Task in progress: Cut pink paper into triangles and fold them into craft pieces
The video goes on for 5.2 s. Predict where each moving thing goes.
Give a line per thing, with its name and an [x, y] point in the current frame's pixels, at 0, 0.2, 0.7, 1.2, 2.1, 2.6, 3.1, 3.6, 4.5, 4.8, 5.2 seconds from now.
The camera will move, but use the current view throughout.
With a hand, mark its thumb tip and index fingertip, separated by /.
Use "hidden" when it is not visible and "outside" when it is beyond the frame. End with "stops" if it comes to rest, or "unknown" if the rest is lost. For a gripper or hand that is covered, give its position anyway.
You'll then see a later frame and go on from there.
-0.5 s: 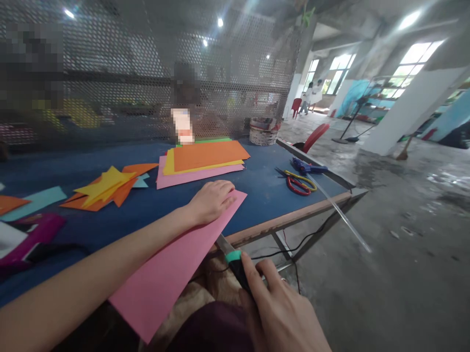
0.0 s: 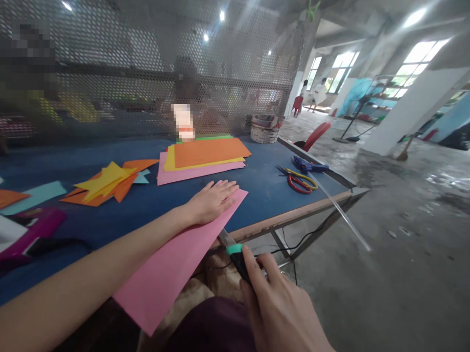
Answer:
pink paper sheet: [180, 257] [179, 257] [179, 256] [177, 255] [159, 278] [159, 277] [158, 277] [157, 277] [151, 286] stops
left hand: [235, 198]/[239, 186] [235, 198]/[239, 186] [233, 198]/[239, 186] [236, 185]/[238, 188] [227, 204]/[232, 194] [227, 205]/[234, 192] [228, 205]/[234, 192] [228, 201]/[234, 194] [226, 209]/[232, 196] [225, 209]/[233, 197] unknown
right hand: [246, 280]/[240, 247] [247, 278]/[241, 245] [249, 271]/[243, 241] [248, 271]/[244, 241] [240, 287]/[236, 251] [243, 284]/[238, 249] [246, 273]/[240, 244] [245, 273]/[240, 243] [245, 278]/[241, 246] [243, 276]/[240, 244] [250, 272]/[243, 241]

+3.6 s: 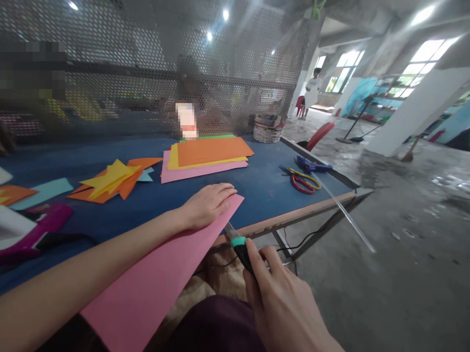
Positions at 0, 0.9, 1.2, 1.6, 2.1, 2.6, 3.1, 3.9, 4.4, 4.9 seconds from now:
pink paper sheet: [162, 274] [156, 282] [155, 283] [156, 282] [157, 281] [158, 280] [153, 285] [154, 282] [154, 283] [158, 285]

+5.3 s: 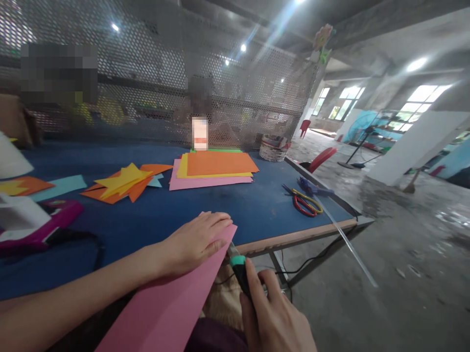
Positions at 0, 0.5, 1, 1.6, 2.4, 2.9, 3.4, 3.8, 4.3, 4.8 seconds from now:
green and black utility knife: [242, 272] [243, 269] [239, 275] [240, 274] [245, 269] [243, 271] [242, 271] [243, 268] [269, 242] [296, 203]
pink paper sheet: [166, 301] [166, 301] [161, 308] [161, 309] [163, 309] [163, 309] [157, 317] [156, 316] [159, 314] [159, 308]
left hand: [228, 240]/[235, 224] [224, 246]/[234, 224] [218, 251]/[233, 230] [219, 255]/[233, 231] [218, 255]/[234, 231] [217, 254]/[233, 231] [214, 260]/[231, 236] [213, 260]/[231, 237] [215, 263]/[232, 237] [215, 252]/[229, 231]
right hand: [247, 295]/[245, 261] [249, 292]/[246, 261] [247, 302]/[243, 264] [247, 300]/[244, 264] [252, 290]/[248, 258] [249, 292]/[246, 259] [250, 294]/[245, 261] [250, 290]/[247, 259] [274, 258]/[272, 231] [262, 227]/[258, 210]

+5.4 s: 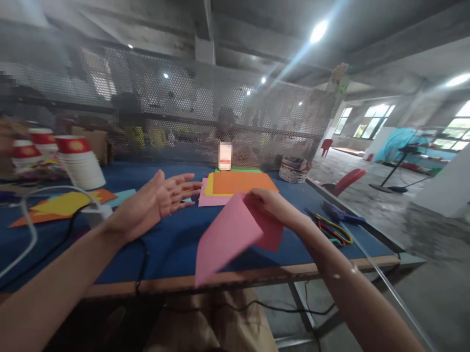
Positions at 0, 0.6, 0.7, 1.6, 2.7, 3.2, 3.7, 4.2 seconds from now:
pink paper sheet: [234, 233] [232, 197] [233, 198] [227, 194] [221, 197] [225, 184] [220, 186] [226, 197]
left hand: [171, 172]/[197, 176] [204, 183]/[199, 176] [203, 182]/[200, 181] [203, 185]/[203, 188] [199, 182]/[205, 188] [206, 184]/[209, 193] [205, 196]/[219, 167] [203, 195]/[214, 197]
right hand: [248, 201]/[246, 200] [244, 193]/[245, 189] [244, 192]/[246, 188] [227, 207]/[226, 202] [230, 202]/[232, 199] [235, 193]/[237, 190] [223, 205]/[223, 199] [235, 197]/[236, 191]

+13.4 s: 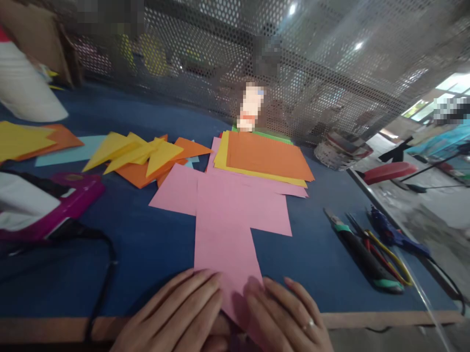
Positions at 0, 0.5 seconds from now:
left hand: [220, 324]/[225, 294] [189, 299]/[202, 289]
right hand: [258, 329]/[245, 307] [275, 305]/[255, 286]

